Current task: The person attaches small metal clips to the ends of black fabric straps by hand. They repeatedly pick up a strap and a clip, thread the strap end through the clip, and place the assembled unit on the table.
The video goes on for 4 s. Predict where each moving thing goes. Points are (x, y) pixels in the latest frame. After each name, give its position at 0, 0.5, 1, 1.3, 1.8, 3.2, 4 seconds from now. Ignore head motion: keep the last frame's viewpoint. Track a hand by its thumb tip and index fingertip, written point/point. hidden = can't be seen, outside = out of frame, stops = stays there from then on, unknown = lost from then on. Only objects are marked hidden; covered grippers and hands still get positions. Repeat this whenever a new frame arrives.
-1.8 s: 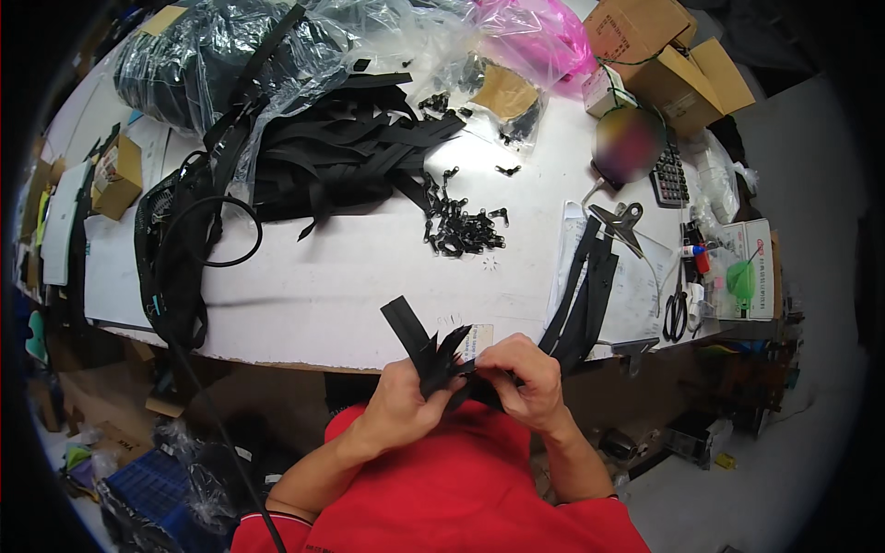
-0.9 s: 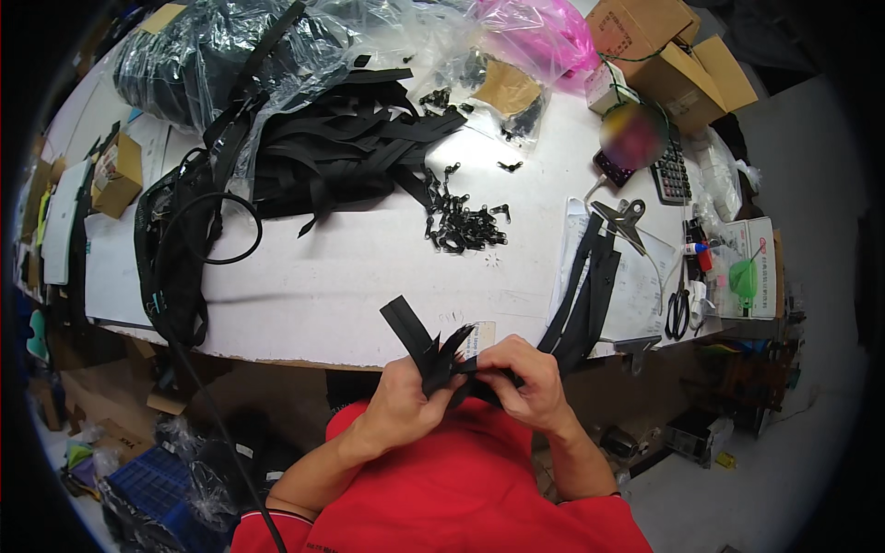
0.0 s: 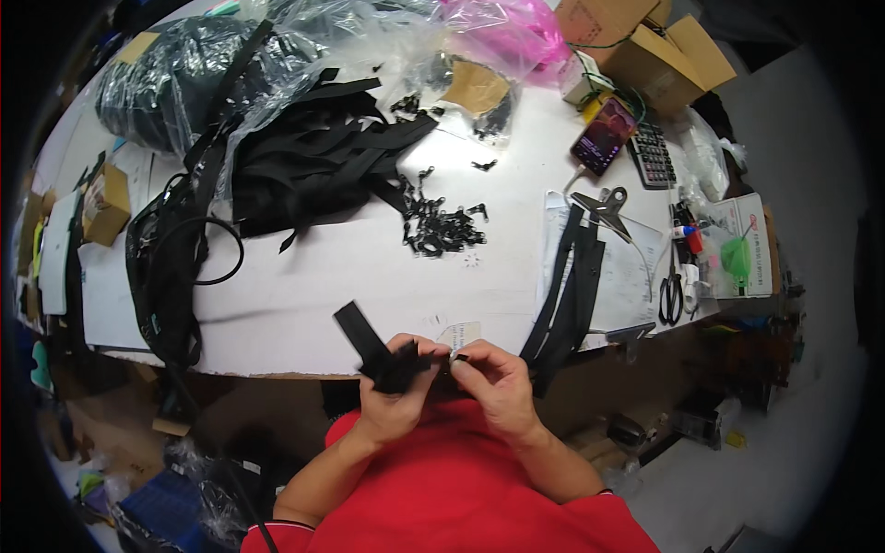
bundle of black straps: (384, 362) (389, 355) (390, 358) (386, 354) (391, 366) (412, 350) (382, 344)
black zipper strap: (442, 379) (437, 376) (439, 370) (436, 370) (436, 370) (554, 284) (554, 284)
black zipper strap: hidden hidden hidden hidden hidden (442, 340) (440, 368)
right hand: (454, 370)/(451, 362) (453, 369)/(453, 368) (447, 365)/(449, 360) (446, 363)/(448, 359) (443, 362)/(448, 360) (497, 328)/(504, 300) (448, 365)/(445, 341)

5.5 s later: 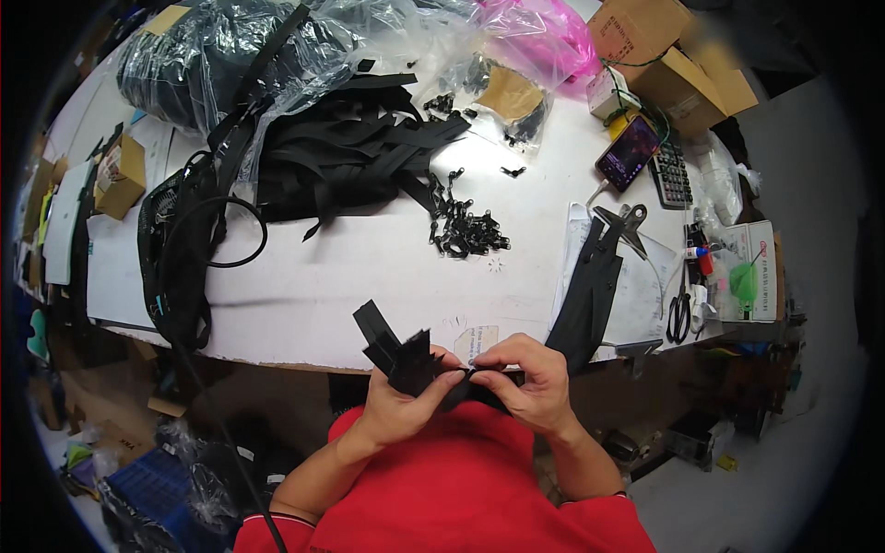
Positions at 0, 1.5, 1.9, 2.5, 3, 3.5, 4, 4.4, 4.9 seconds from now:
bundle of black straps: (402, 359) (409, 362) (410, 357) (406, 364) (401, 390) (403, 383) (408, 336) (428, 343) (427, 334)
black zipper strap: (470, 387) (463, 385) (463, 382) (465, 377) (458, 381) (455, 381) (462, 373) (592, 295) (592, 295)
black zipper strap: hidden hidden hidden hidden hidden hidden hidden (462, 349) (465, 375)
left hand: (455, 376)/(453, 362) (455, 373)/(465, 365) (450, 371)/(462, 362) (454, 372)/(464, 360) (444, 376)/(450, 362) (437, 374)/(436, 367) (440, 361)/(446, 352) (463, 364)/(472, 348) (455, 357)/(471, 349)
right hand: (479, 376)/(484, 359) (470, 385)/(471, 382) (471, 379)/(470, 377) (463, 375)/(469, 372) (460, 375)/(467, 369) (458, 377)/(467, 369) (459, 392)/(469, 380) (511, 342)/(518, 308) (482, 355)/(476, 345)

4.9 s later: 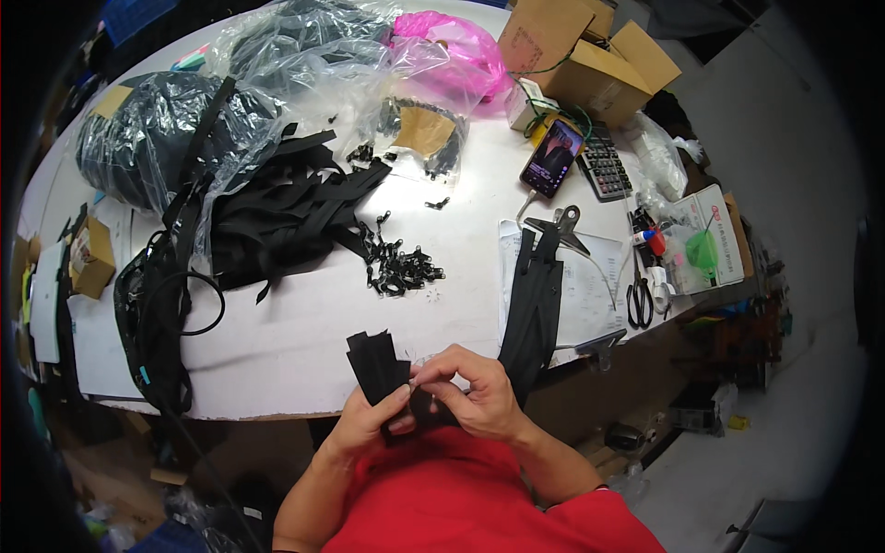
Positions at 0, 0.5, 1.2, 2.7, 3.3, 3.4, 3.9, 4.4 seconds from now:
bundle of black straps: (378, 369) (374, 377) (418, 414) (369, 389) (386, 397) (386, 398) (371, 397) (361, 389)
black zipper strap: (419, 401) (427, 387) hidden (421, 402) (444, 412) (443, 412) (423, 409) (420, 405)
small black metal clip: hidden hidden hidden (452, 354) (443, 393) (441, 394) (436, 389) (431, 385)
left hand: (406, 386)/(423, 376) (421, 400)/(419, 394) (420, 396)/(409, 384) (413, 398)/(412, 389) (427, 403)/(426, 394) (427, 404)/(424, 396) (415, 394)/(419, 384) (411, 391)/(413, 379)
right hand: (430, 380)/(421, 372) (447, 375)/(443, 354) (425, 385)/(420, 377) (453, 358)/(454, 342) (445, 405)/(448, 388) (444, 406)/(448, 389) (441, 397)/(444, 390) (432, 394)/(428, 389)

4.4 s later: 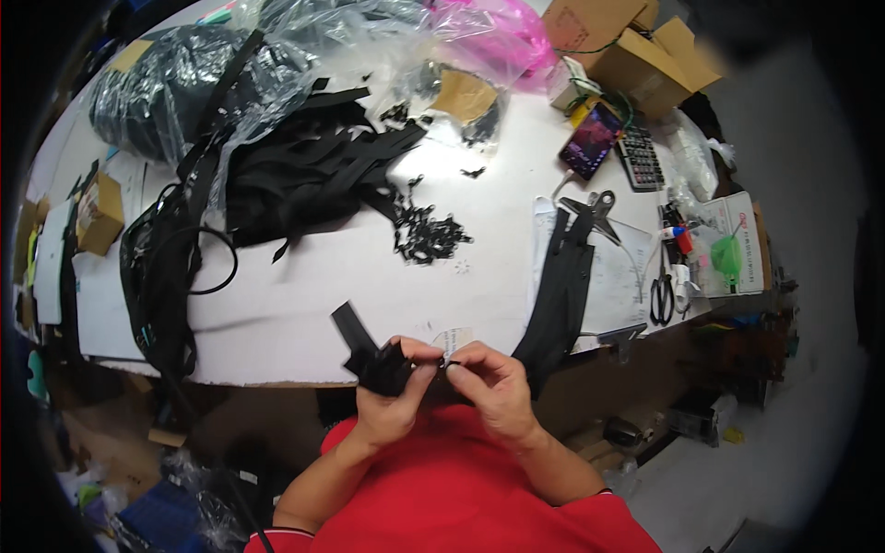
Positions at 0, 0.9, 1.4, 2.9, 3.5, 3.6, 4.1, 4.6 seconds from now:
bundle of black straps: (378, 364) (376, 361) (371, 373) (379, 351) (346, 372) (349, 379) (360, 366) (370, 355)
black zipper strap: (438, 384) (430, 379) (439, 377) (423, 361) (423, 385) stops
small black metal clip: (452, 364) (440, 364) (434, 366) hidden hidden hidden (425, 363) (430, 359)
left hand: (430, 368)/(434, 356) (424, 368)/(430, 353) (419, 374)/(429, 364) (426, 376)/(419, 367) (403, 365)/(398, 355) (413, 367)/(408, 359) (409, 368)/(420, 355) (415, 364)/(423, 352)
right hand: (452, 374)/(449, 368) (443, 374)/(444, 370) (435, 376)/(441, 374) (431, 390)/(436, 372) (419, 392)/(419, 373) (422, 381)/(421, 362) (429, 372)/(428, 360) (430, 369)/(432, 365)

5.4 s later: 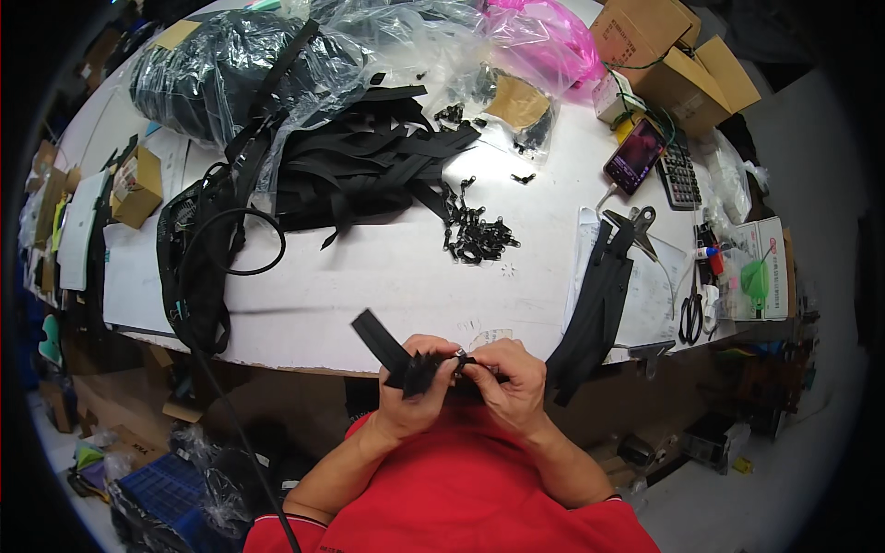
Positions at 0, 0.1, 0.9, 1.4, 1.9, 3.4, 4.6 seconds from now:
bundle of black straps: (408, 366) (411, 364) (425, 343) (456, 322) (393, 319) (414, 349) (418, 346)
black zipper strap: (465, 375) (469, 377) (591, 286) (601, 301) stops
black zipper strap: hidden hidden (456, 336) (490, 315) (460, 352) (467, 370) (470, 378)
left hand: (451, 363)/(454, 351) (453, 365)/(453, 357) (457, 356)/(467, 339) (494, 342)/(490, 334) (454, 327)/(448, 307) (460, 352)/(465, 338) (462, 354)/(459, 351)
right hand: (466, 365)/(471, 358) (468, 368)/(472, 357) (584, 300)/(588, 293) (504, 358)/(510, 335) (478, 386)/(479, 365) (473, 356)/(475, 353) (476, 360)/(474, 350)

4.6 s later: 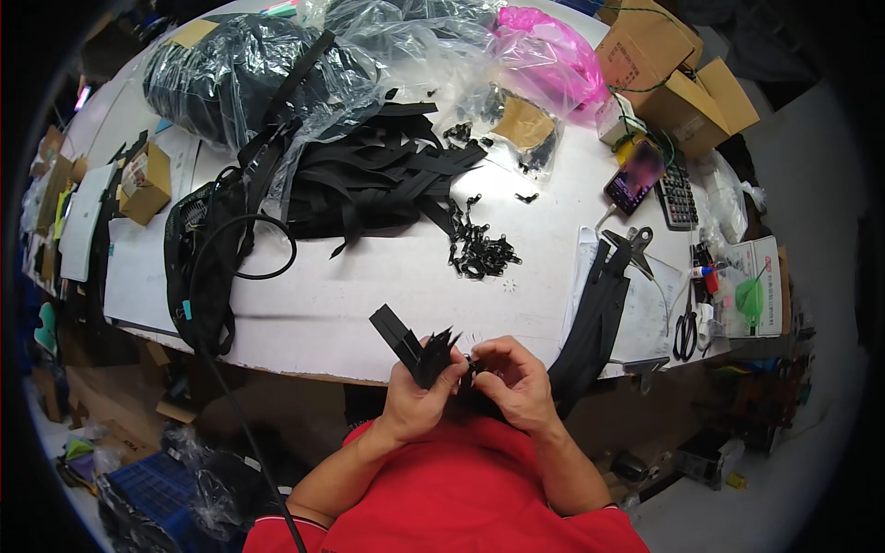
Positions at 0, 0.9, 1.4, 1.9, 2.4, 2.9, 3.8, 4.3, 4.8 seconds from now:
bundle of black straps: (422, 355) (441, 360) (435, 372) (409, 356) (434, 345) (440, 354) (465, 347) (446, 339) (441, 339)
black zipper strap: (472, 387) (603, 311) stops
black zipper strap: hidden (483, 364) (475, 386) (460, 374) (482, 375) (490, 376) (494, 367) (481, 359) (481, 362)
small black metal clip: hidden hidden hidden (526, 260) (516, 331) (496, 354) hidden hidden hidden
left hand: (464, 364)/(461, 361) (471, 370)/(482, 355) (466, 366)/(461, 361) (455, 362)/(456, 356) (476, 362)/(480, 349) (486, 367)/(483, 352) (484, 359)/(483, 344) (469, 350)/(467, 339) (470, 347)/(472, 333)
right hand: (477, 370)/(476, 361) (505, 349)/(504, 325) (479, 358)/(471, 344) (537, 266)/(538, 265) (523, 332)/(522, 324) (514, 356)/(508, 349) (513, 355)/(510, 353) (484, 345)/(484, 339) (484, 346)/(483, 340)

